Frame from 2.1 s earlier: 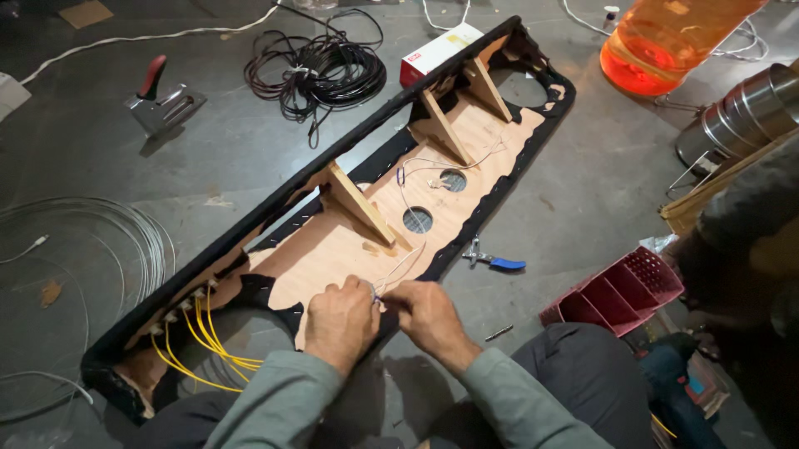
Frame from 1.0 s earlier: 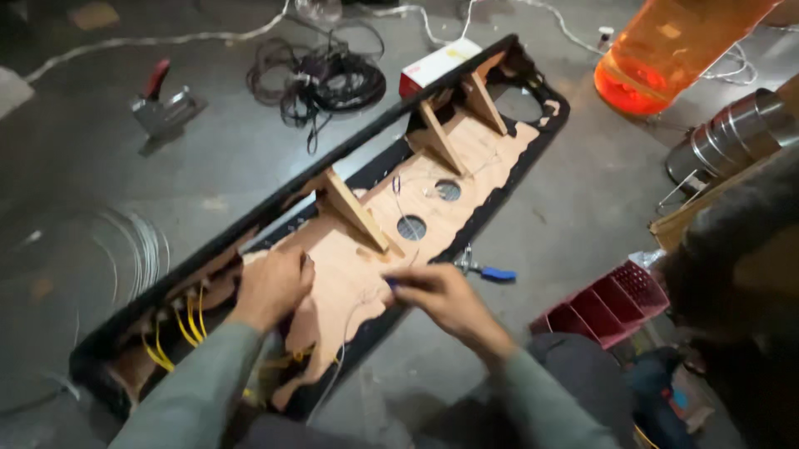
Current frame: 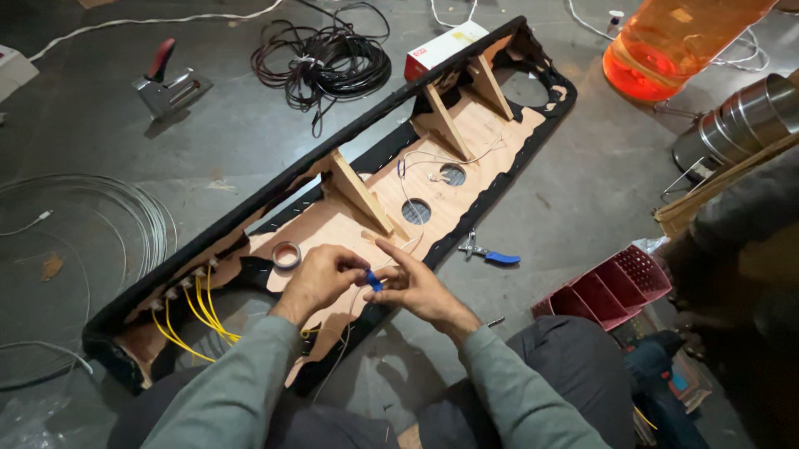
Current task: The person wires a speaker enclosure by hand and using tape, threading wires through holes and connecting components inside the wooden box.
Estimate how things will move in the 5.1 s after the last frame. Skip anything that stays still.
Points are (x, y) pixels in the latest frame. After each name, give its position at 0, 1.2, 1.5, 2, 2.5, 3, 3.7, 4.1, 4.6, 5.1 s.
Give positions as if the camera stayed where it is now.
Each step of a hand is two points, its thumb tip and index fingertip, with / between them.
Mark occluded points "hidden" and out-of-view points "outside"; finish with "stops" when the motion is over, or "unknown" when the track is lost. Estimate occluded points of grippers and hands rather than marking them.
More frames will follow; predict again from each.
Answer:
strip of blue tape: (373, 282) (397, 272) (377, 292) (336, 312) (307, 285) (312, 298) (320, 298) (325, 296) (317, 311) (309, 327)
thin white wire: (356, 299) (356, 299) (359, 306) (269, 347) outside (164, 422) (189, 433) (175, 427) (180, 448) outside
left hand: (361, 273)/(365, 265) (358, 257)/(356, 246) (357, 286)/(360, 279) (309, 280)/(310, 272) (297, 285)/(298, 279) (299, 295)/(303, 291) (297, 300)/(294, 296) (285, 293)/(284, 295) (299, 296)/(298, 292) (303, 299)/(303, 289)
right hand: (377, 298)/(376, 241) (399, 277)/(397, 276) (369, 299)/(374, 291) (328, 319)/(337, 306) (290, 294)/(308, 280) (301, 304)/(310, 292) (303, 301)/(317, 290) (317, 299)/(326, 286) (305, 314)/(309, 305) (306, 329)/(310, 323)

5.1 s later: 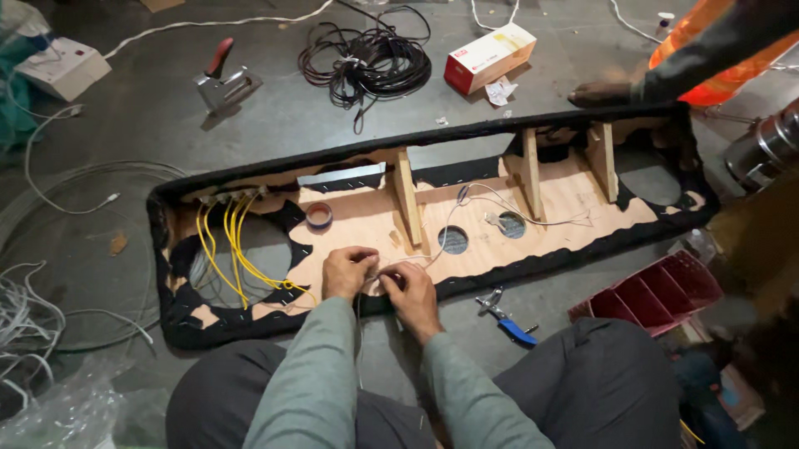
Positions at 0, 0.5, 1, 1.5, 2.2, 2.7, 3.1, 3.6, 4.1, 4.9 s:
strip of blue tape: (385, 276) (371, 274) (371, 269) (373, 267) (372, 270) (378, 269) (382, 266) (373, 258) (368, 258) (367, 263)
left hand: (374, 258)/(373, 250) (364, 274)/(361, 268) (360, 271)/(360, 263) (365, 271)/(361, 266) (367, 267)/(361, 262) (378, 271)/(370, 266) (380, 267)/(371, 267) (368, 266)/(362, 268) stops
right hand: (382, 277)/(385, 273) (379, 274)/(380, 272) (373, 269)/(382, 266) (373, 268)/(380, 267) (376, 267)/(379, 263) (379, 269)/(380, 265) (385, 268)/(383, 260) (378, 273)/(379, 266) (368, 269)/(373, 264) (372, 264)/(375, 263)

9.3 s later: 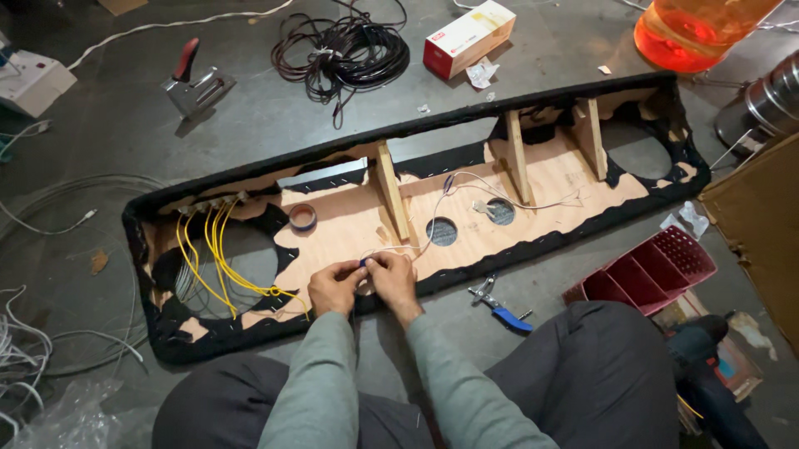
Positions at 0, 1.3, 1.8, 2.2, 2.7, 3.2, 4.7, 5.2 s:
thin white wire: (365, 267) (362, 261) (364, 267) (369, 263) (367, 264) (359, 261) (367, 259) (398, 272)
left hand: (363, 270)/(354, 263) (349, 268)/(331, 263) (364, 269)/(341, 257) (372, 267)/(361, 264) (362, 261)/(358, 264) (358, 270)/(340, 252) (362, 252)/(357, 260) (297, 238)/(298, 230)
right hand: (370, 260)/(371, 259) (348, 271)/(365, 269) (370, 262)/(373, 261) (376, 263)/(374, 262) (377, 259)/(372, 255) (360, 269)/(366, 260) (495, 261)/(485, 254) (470, 269)/(463, 263)

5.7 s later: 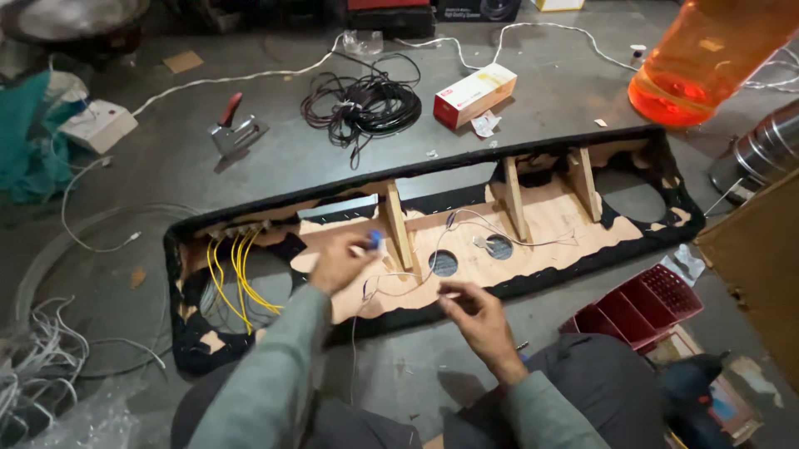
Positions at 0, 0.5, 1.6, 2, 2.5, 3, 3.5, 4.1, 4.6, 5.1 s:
roll of blue tape: (372, 242) (426, 294) (411, 333) (410, 324) (393, 330) (401, 329) (397, 339) (343, 253) (336, 266) (331, 276)
strip of blue tape: hidden hidden hidden (418, 348) (405, 340) (429, 360) (429, 351) (428, 342) (396, 302) (396, 301)
left hand: (379, 253)/(371, 242) (428, 316)/(429, 300) (413, 339)/(409, 324) (403, 338)/(401, 327) (394, 334)/(372, 324) (412, 342)/(393, 332) (401, 359)/(386, 354) (357, 246)/(346, 243) (358, 267)/(344, 256) (401, 315)/(401, 290)
right hand: (440, 303)/(439, 287) (435, 307)/(434, 272) (423, 344)/(428, 344) (429, 356)/(431, 365) (434, 328)/(427, 320) (414, 342)/(393, 325) (419, 361)/(410, 357) (431, 336)/(413, 320) (401, 307)/(420, 255) (401, 318)/(415, 257)

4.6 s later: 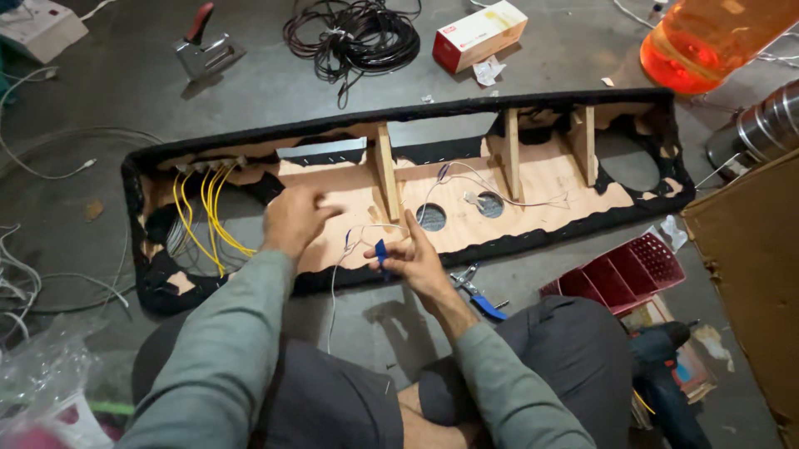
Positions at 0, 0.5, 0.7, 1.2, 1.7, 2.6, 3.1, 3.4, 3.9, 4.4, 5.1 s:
strip of blue tape: (381, 252) (381, 251) (385, 261) (396, 243) (390, 238) (365, 221) (362, 219) (369, 222) (371, 220) (358, 252) (368, 260)
thin white wire: (362, 237) (362, 237) (362, 237) (362, 237) (362, 237) (350, 245) (348, 240) (346, 239) (350, 242) (351, 251) (351, 253)
left hand: (343, 212)/(329, 200) (386, 264)/(388, 239) (378, 248)/(386, 239) (391, 233)/(395, 209) (388, 231)/(385, 205) (338, 244)/(345, 229) (346, 245)/(341, 231) (342, 245)/(339, 232) (351, 254)/(348, 246) (348, 250)/(351, 246) (353, 254)/(352, 245)
right hand: (385, 257)/(410, 205) (385, 268)/(404, 206) (390, 273)/(401, 210) (405, 281)/(404, 226) (397, 242)/(390, 239) (364, 237)/(363, 226) (354, 238)/(372, 219) (350, 238)/(372, 215) (354, 242)/(371, 218) (361, 254)/(369, 254) (359, 253)/(366, 257)

